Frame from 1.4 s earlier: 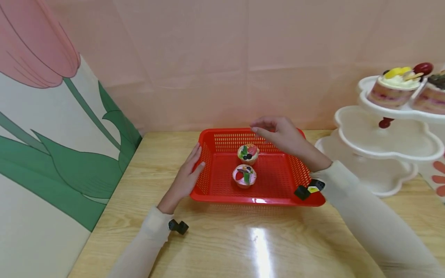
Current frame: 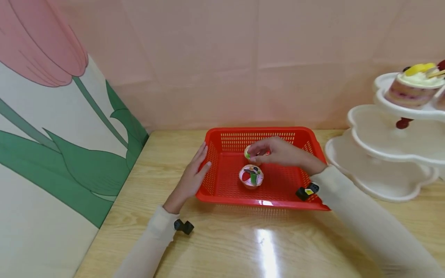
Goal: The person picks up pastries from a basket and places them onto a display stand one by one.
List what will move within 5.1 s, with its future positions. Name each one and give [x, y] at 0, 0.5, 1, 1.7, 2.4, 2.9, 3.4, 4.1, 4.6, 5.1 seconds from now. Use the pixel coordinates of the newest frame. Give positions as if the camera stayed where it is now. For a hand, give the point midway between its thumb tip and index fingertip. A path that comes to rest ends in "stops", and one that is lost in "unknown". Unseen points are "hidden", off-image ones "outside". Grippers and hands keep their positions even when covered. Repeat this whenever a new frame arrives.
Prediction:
pink-frosted fruit cupcake: [251, 177] [251, 177] [251, 178] [251, 179] [250, 179] [250, 179] [248, 176] [248, 157] [253, 152] hidden
right hand: [258, 158] [259, 171] [260, 176] [260, 178] [260, 179] [259, 182] [257, 178] [256, 160] [262, 153] unknown

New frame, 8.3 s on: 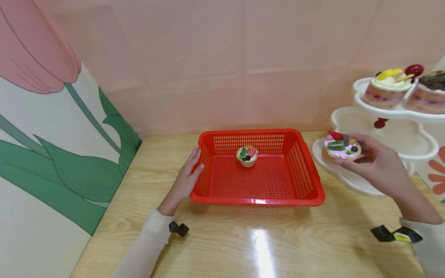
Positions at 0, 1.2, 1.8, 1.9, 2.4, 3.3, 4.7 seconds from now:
pink-frosted fruit cupcake: [342, 149] [368, 148] [385, 146] [387, 146] [401, 144] [414, 139] [406, 138]
right hand: [349, 151] [376, 148] [393, 146] [396, 146] [409, 142] [421, 137] [414, 137]

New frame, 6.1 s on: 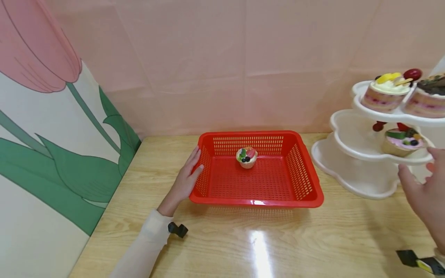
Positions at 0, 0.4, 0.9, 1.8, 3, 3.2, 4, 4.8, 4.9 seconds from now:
right hand: [427, 156] [418, 157] [376, 161] [321, 163] [291, 153] [287, 153] [274, 151] [260, 143] [259, 143]

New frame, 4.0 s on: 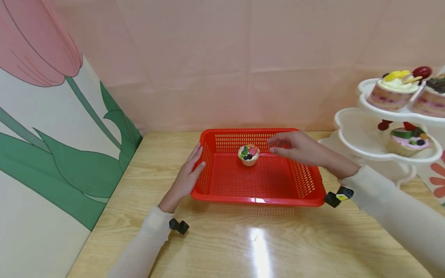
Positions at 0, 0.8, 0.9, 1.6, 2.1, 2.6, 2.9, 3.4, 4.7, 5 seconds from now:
right hand: [277, 150] [263, 141] [261, 141] [259, 142] [259, 139] [257, 146] [257, 152] [258, 155] [258, 158] [257, 158]

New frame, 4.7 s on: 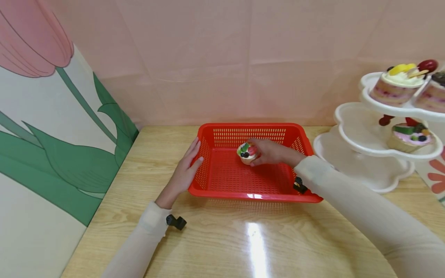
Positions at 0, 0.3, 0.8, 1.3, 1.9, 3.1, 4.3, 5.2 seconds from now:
white-frosted berry cupcake: [248, 153] [247, 153] [247, 154] [247, 155] [246, 154] [246, 150] [257, 137] [272, 139]
right hand: [257, 154] [256, 154] [255, 155] [256, 156] [256, 156] [254, 153] [263, 140] [279, 142]

